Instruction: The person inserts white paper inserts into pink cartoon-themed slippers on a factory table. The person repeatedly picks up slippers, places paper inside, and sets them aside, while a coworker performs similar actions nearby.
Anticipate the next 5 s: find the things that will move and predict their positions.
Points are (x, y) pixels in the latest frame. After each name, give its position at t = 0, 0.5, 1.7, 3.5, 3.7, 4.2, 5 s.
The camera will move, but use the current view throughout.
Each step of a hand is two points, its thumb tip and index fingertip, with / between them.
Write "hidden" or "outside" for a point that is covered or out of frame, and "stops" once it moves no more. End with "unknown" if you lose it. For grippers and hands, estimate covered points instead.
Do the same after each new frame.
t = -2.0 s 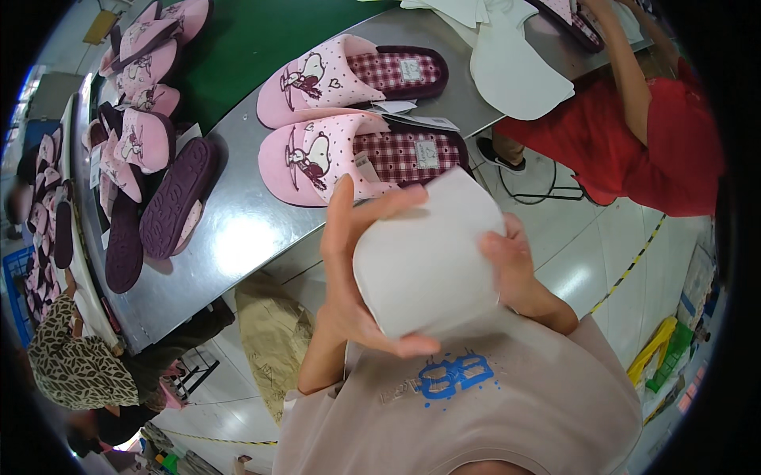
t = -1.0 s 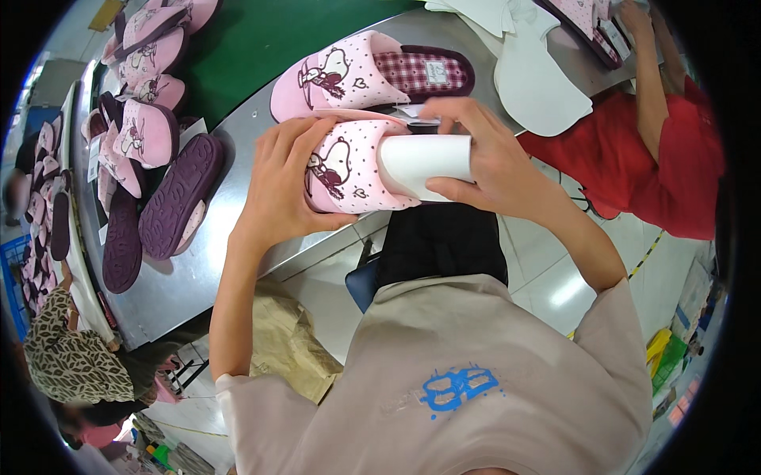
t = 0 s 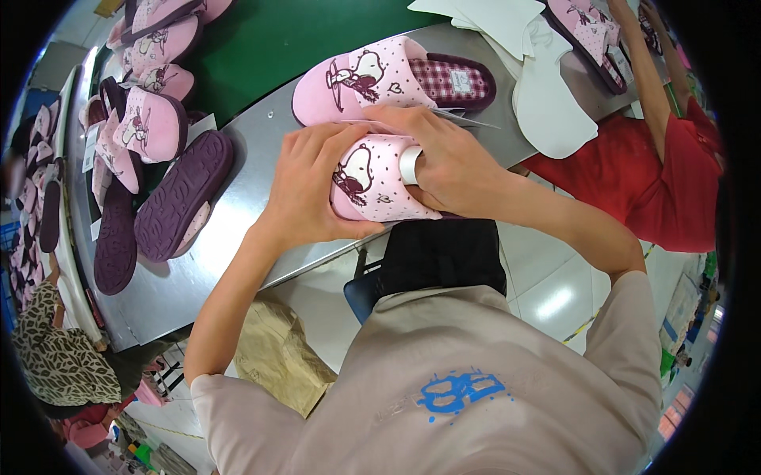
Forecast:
pink cartoon slipper: (383, 178) (379, 177) (409, 201) (389, 216) (383, 204) (400, 209) (400, 213)
white paper insert: (410, 165) (397, 163) (458, 224) (401, 222) (380, 211) hidden hidden
white paper insert: (552, 107) (552, 107) (552, 107) (552, 107) (552, 107) (552, 107) (536, 99)
left hand: (374, 220)/(369, 129) (382, 211)/(364, 128) (292, 179)/(321, 151) (291, 172)/(301, 165) (347, 192)/(353, 162) (389, 206)/(362, 164) (383, 208)/(372, 166)
right hand: (397, 186)/(401, 163) (395, 180)/(398, 162) (415, 275)/(382, 220) (401, 258)/(403, 246) (400, 240)/(390, 217) (533, 157)/(546, 105) (523, 143)/(523, 108)

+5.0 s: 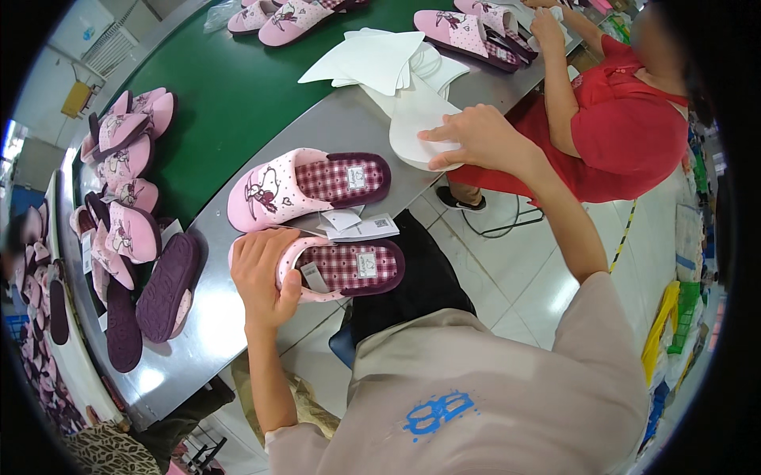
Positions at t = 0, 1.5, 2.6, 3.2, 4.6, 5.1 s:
pink cartoon slipper: (307, 186) (307, 186) (307, 186) (304, 182) (322, 192) (324, 192)
white paper insert: (420, 128) (437, 131) (300, 266) (331, 177) (338, 189) (338, 182)
left hand: (302, 268)/(294, 237) (296, 263)/(289, 236) (285, 259)/(237, 196) (295, 225)/(274, 150) (312, 222)/(293, 167) (314, 225)/(302, 158)
right hand: (430, 170)/(425, 137) (491, 92)/(482, 77) (403, 263)/(376, 237) (354, 197)/(350, 161) (375, 183)/(361, 170) (353, 202)/(355, 166)

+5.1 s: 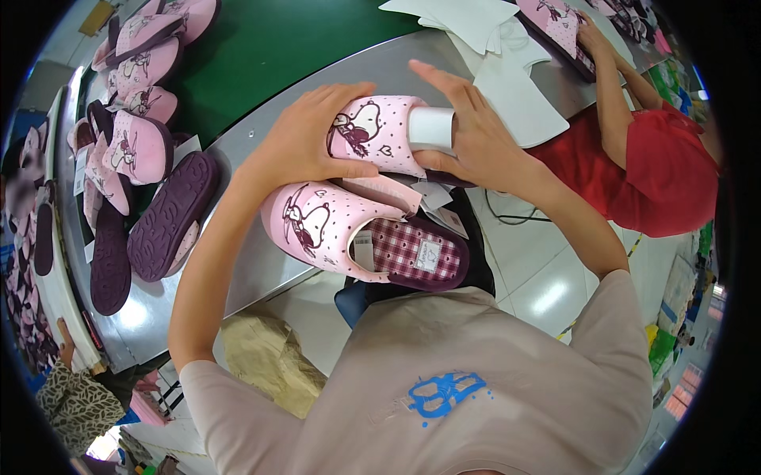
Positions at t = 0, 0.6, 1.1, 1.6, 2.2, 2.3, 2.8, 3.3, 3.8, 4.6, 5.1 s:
pink cartoon slipper: (365, 237) (365, 237) (365, 237) (365, 237) (365, 237) (365, 237) (365, 237) (365, 237) (365, 237) (331, 10) outside
pink cartoon slipper: (383, 135) (377, 137) (379, 134) (371, 116) (375, 140) (375, 144) (367, 154) (357, 153) (346, 125) outside outside
white paper insert: (432, 128) (403, 121) (401, 122) (445, 118) (457, 128) hidden hidden hidden hidden hidden hidden
left hand: (369, 170)/(371, 92) (360, 121)/(364, 97) (338, 103)/(344, 97) (282, 88)/(290, 101) (306, 174)/(324, 106) (313, 186)/(324, 112) (294, 169)/(328, 111) (297, 162)/(307, 123) (262, 97)/(275, 113) (159, 229)/(134, 207) (205, 222)/(161, 188)
right hand: (419, 154)/(429, 116) (392, 138)/(394, 114) (389, 165)/(399, 142) (405, 151)/(376, 127) (394, 206)/(360, 179) (386, 209)/(359, 191) (371, 197)/(345, 189) (346, 187)/(316, 165) (371, 160)/(367, 137) outside (410, 99)/(406, 89)

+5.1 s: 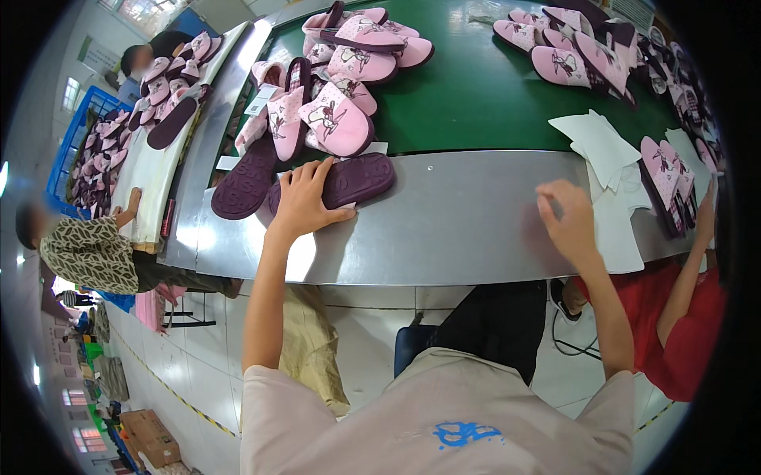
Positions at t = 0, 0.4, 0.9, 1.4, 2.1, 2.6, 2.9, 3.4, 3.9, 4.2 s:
pink cartoon slipper: (339, 182) (366, 148) (278, 74) (443, 204) (422, 198) (451, 200) (452, 147) (503, 182) stops
pink cartoon slipper: hidden (360, 193) (336, 128) (502, 227) (563, 239) (565, 247) (543, 270) (485, 278) (490, 273) (495, 255)
white paper insert: (601, 145) (601, 145) (601, 145) (601, 145) (601, 145) (601, 145) (601, 145) (601, 145) (593, 141) (633, 135)
left hand: (349, 207)/(330, 160) (371, 178)/(346, 143) (250, 63)/(277, 57) (390, 176)/(427, 161) (352, 200)/(382, 192) (374, 207)/(403, 179) (343, 179)/(362, 145) (474, 173)/(469, 144) (486, 288)/(487, 244) (491, 248)/(495, 216)
right hand: (544, 201)/(544, 192) (540, 235)/(538, 227) (537, 237)/(536, 229) (560, 242)/(517, 210) (598, 266)/(600, 246) (592, 281)/(607, 254) (608, 271)/(608, 244) (586, 247)/(584, 234) (594, 166)/(596, 156) (664, 170)/(663, 146)

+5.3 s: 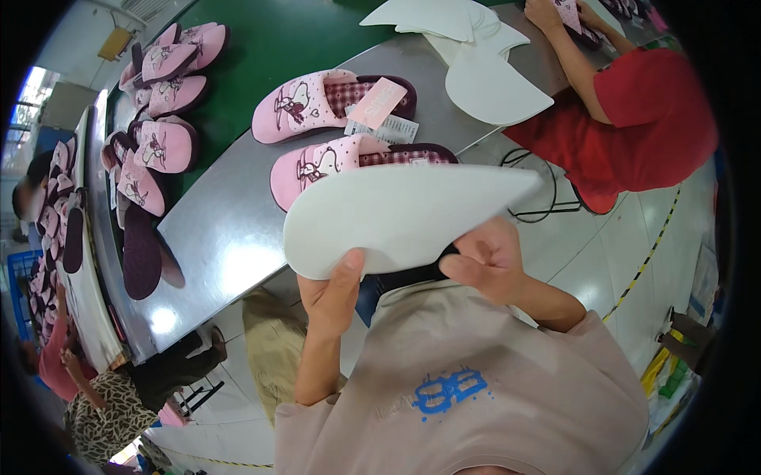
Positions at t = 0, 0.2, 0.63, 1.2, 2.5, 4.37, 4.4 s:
pink cartoon slipper: (351, 157) (351, 157) (351, 157) (357, 174) (357, 183) (353, 159) (351, 155)
white paper insert: (392, 216) (387, 286) (365, 255) (412, 174) (366, 178) (379, 151) (382, 152)
left hand: (351, 265)/(328, 206) (353, 266)/(327, 193) (357, 275)/(307, 221) (349, 221)/(322, 140) (328, 177)/(324, 144) (259, 137)/(277, 131) (251, 138)/(268, 130)
right hand: (452, 256)/(423, 212) (427, 276)/(417, 280) (447, 293)/(426, 249) (432, 191)/(426, 162) (362, 217)/(372, 198) (352, 166)/(355, 187) (355, 173)/(358, 187)

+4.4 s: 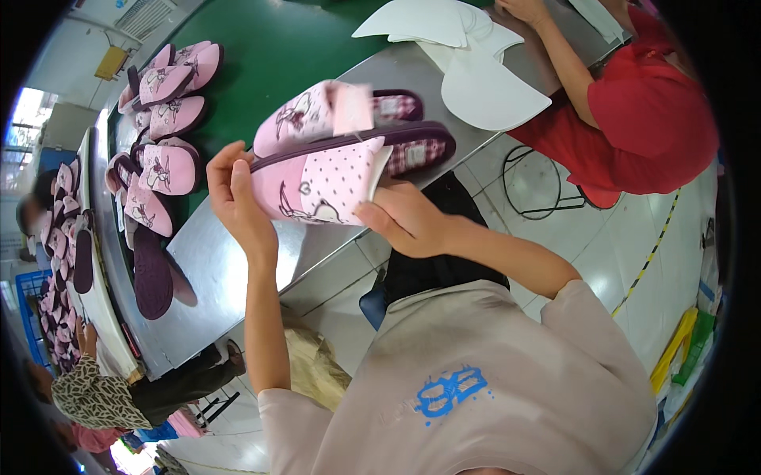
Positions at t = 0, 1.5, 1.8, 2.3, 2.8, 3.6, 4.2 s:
pink cartoon slipper: (348, 175) (379, 201) (384, 189) (385, 187) (373, 180) (359, 198) (362, 200)
left hand: (249, 163)/(266, 153) (304, 210)/(322, 180) (295, 181)/(313, 178) (344, 169)/(348, 150) (360, 165)/(354, 151) (340, 187)/(326, 158) (336, 195)/(324, 153)
right hand: (353, 192)/(358, 205) (383, 233)/(370, 233) (359, 246)/(368, 214) (344, 186)/(359, 176) (362, 198)/(384, 192) (464, 132)/(461, 80) (476, 131)/(466, 83)

